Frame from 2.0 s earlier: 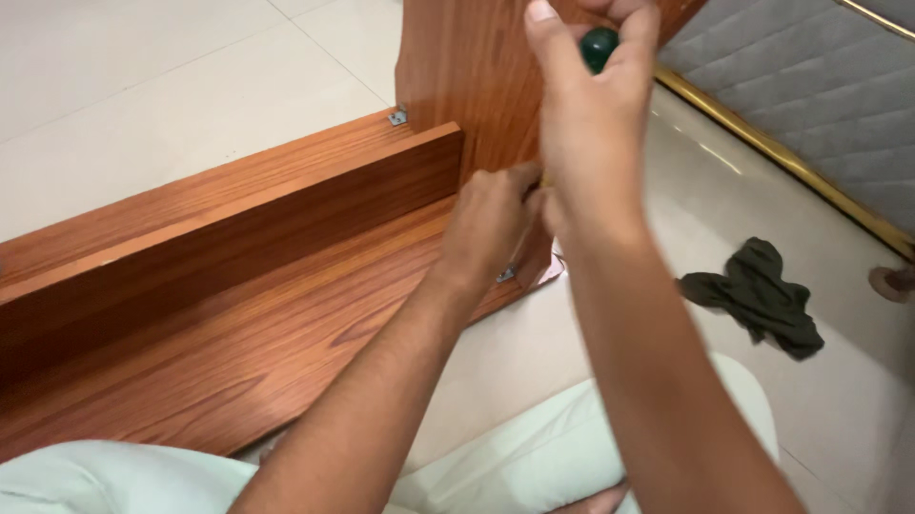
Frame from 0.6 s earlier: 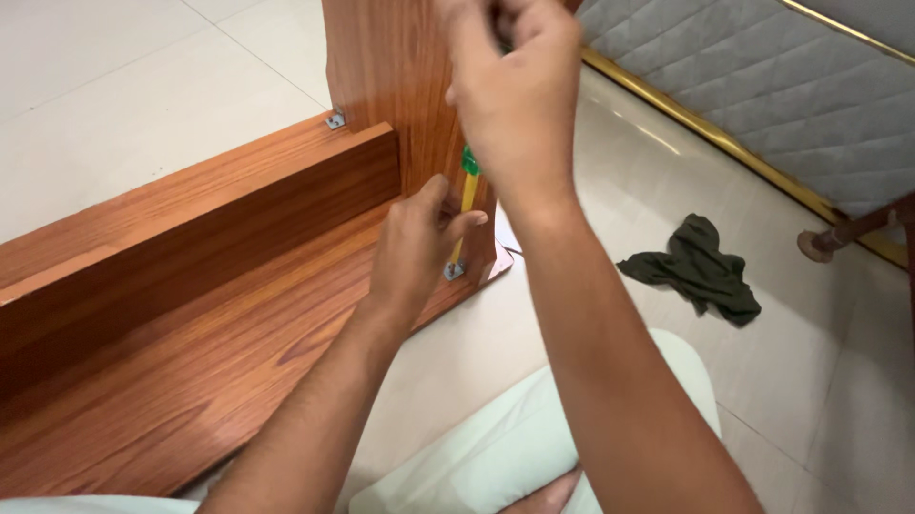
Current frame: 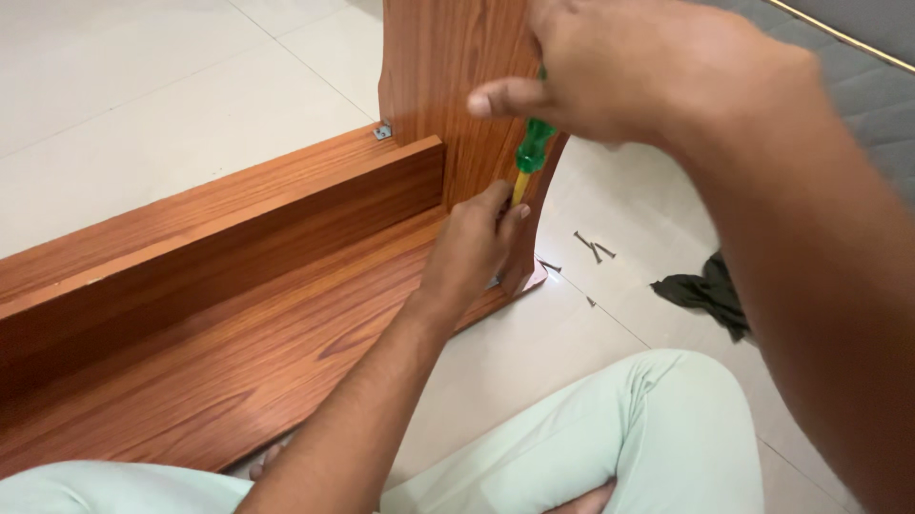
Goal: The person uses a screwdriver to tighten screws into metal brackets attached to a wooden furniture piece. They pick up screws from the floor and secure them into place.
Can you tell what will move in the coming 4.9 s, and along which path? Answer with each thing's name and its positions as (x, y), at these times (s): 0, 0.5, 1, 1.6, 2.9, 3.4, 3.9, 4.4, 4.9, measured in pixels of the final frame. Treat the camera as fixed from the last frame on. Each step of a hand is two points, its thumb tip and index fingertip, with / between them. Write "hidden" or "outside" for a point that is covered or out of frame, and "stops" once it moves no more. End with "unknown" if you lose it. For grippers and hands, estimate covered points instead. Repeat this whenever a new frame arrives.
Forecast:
green-handled screwdriver with yellow shaft: (528, 166) (521, 171) (535, 152) (539, 167) (440, 156) (268, 209) (302, 219) (330, 222) (331, 226)
left hand: (527, 203)/(510, 208) (531, 205)/(514, 204) (526, 204)/(515, 210) (530, 212)/(515, 218) (456, 216)/(452, 220) (323, 247)/(333, 254) (339, 254)/(345, 267) (351, 259)/(347, 283) (354, 267)/(353, 288)
right hand: (503, 101)/(562, 63) (506, 98)/(533, 81) (524, 101)/(574, 75) (542, 96)/(549, 61) (563, 75)/(570, 93) (491, 270)/(497, 274) (492, 275)/(493, 273) (591, 303)/(584, 297) (616, 285)/(619, 282)

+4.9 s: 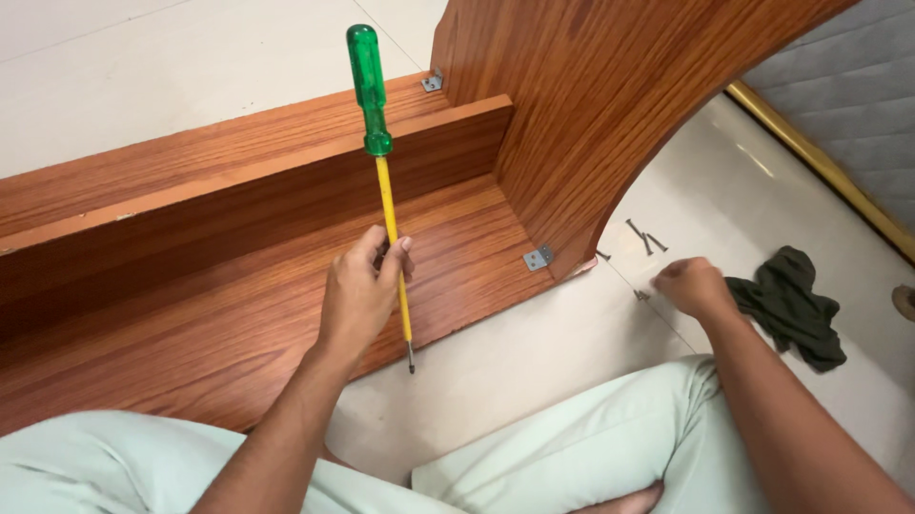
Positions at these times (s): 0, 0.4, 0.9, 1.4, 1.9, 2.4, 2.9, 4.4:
green-handled screwdriver with yellow shaft: (386, 193) (381, 196) (369, 197) (373, 199) (323, 190) (320, 295) (376, 296) (390, 301)
left hand: (408, 240)/(402, 263) (399, 244)/(395, 265) (391, 245)/(385, 266) (393, 247)/(387, 267) (398, 243)/(387, 232) (356, 297)/(348, 277) (263, 284)/(265, 297) (282, 317)/(292, 342)
right hand: (659, 280)/(660, 278) (623, 297)/(612, 297) (591, 362)/(591, 356) (557, 373)/(564, 366) (537, 354)/(543, 352) (507, 265)/(493, 271) (513, 258)/(500, 259) (511, 261)/(499, 261)

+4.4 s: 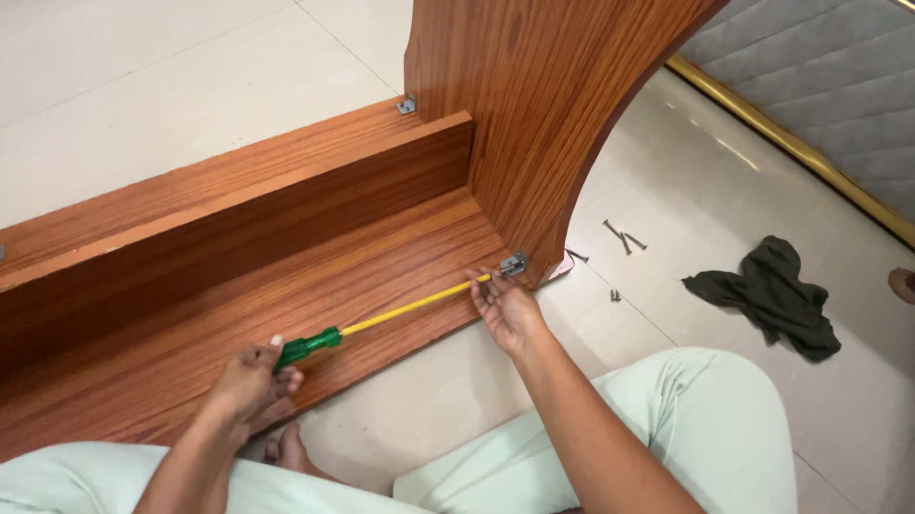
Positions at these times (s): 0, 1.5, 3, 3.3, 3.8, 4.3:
green-handled screwdriver with yellow shaft: (379, 317) (376, 313) (386, 308) (387, 313) (395, 318) (403, 334)
left hand: (274, 339)/(286, 363) (276, 319)/(273, 352) (308, 344)/(288, 327) (309, 360)/(296, 365) (328, 360)/(300, 343) (346, 367)/(338, 402)
right hand: (497, 270)/(485, 271) (479, 271)/(474, 276) (474, 268)/(468, 276) (475, 269)/(471, 277) stops

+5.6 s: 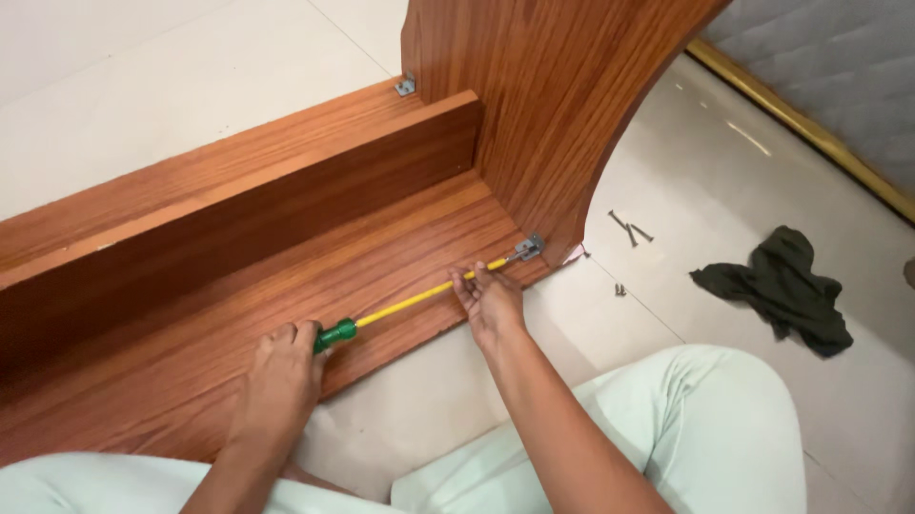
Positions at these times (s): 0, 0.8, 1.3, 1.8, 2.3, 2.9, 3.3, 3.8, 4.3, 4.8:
left hand: (330, 350)/(316, 327) (322, 363)/(310, 346) (333, 373)/(318, 342) (338, 367)/(326, 345) (362, 368)/(346, 356) (338, 350)/(323, 354) (335, 352)/(321, 333) (336, 344)/(328, 337) (342, 341)/(331, 332) (351, 340)/(332, 323)

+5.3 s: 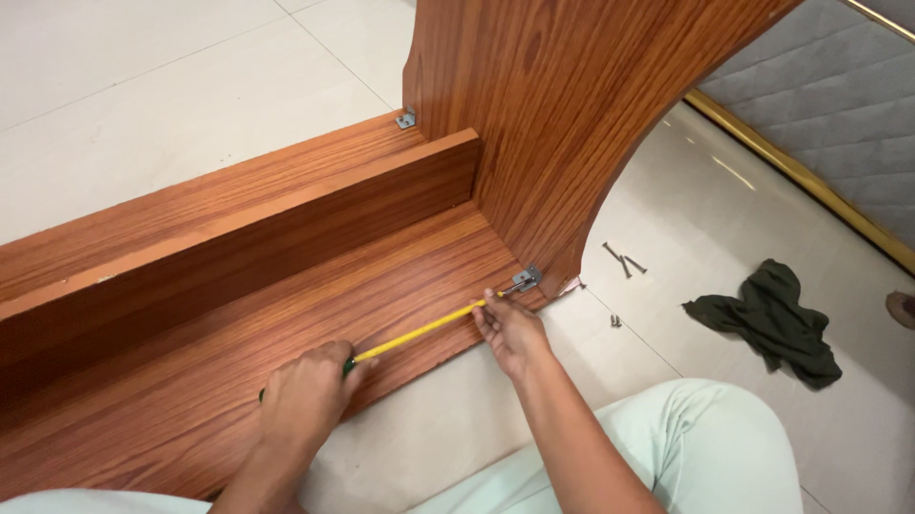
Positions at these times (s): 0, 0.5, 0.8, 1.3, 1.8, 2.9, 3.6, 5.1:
left hand: (370, 367)/(341, 367) (365, 368)/(341, 346) (347, 372)/(336, 361) (352, 381)/(334, 355) (361, 382)/(338, 358) (375, 371)/(354, 367) (367, 380)/(323, 375) (367, 382)/(349, 364)

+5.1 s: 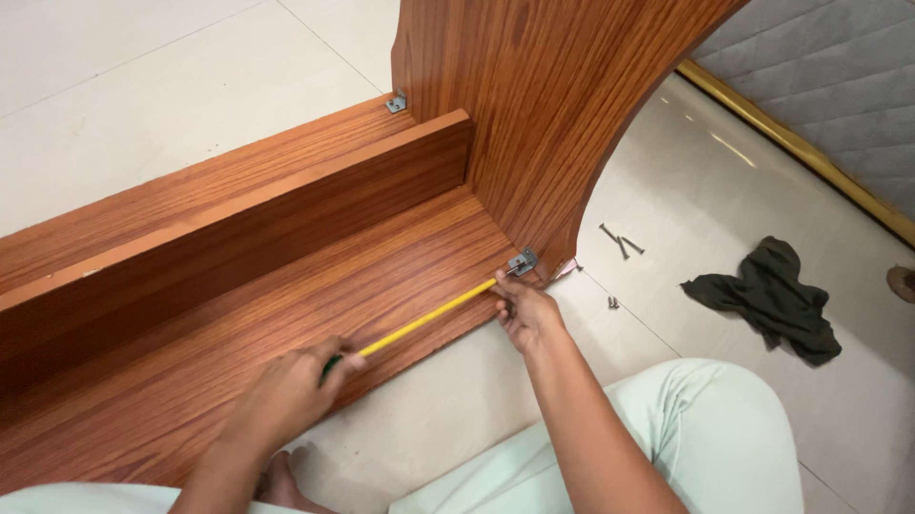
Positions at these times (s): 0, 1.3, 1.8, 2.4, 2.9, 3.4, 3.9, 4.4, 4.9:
green-handled screwdriver with yellow shaft: (393, 337) (391, 338) (381, 340) (358, 349) (354, 346) (364, 335) (387, 339) (397, 340) (395, 340)
short dark screw: (525, 264) (525, 264) (522, 267) (513, 275) (600, 287) (640, 296) (623, 310) stops
left hand: (364, 374)/(345, 356) (349, 359)/(353, 342) (351, 371)/(336, 365) (342, 394)/(321, 378) (325, 383)/(312, 374) (339, 369)/(326, 352) (365, 369)/(354, 351) (372, 371)/(360, 363) (372, 371)/(356, 373)
right hand: (497, 274)/(499, 277) (527, 269)/(509, 270) (530, 266)/(520, 266) (517, 263)/(515, 267) (599, 290)/(596, 289) (644, 294)/(644, 294) (518, 292)/(514, 300) (512, 276)/(506, 275) (504, 273)/(499, 276)

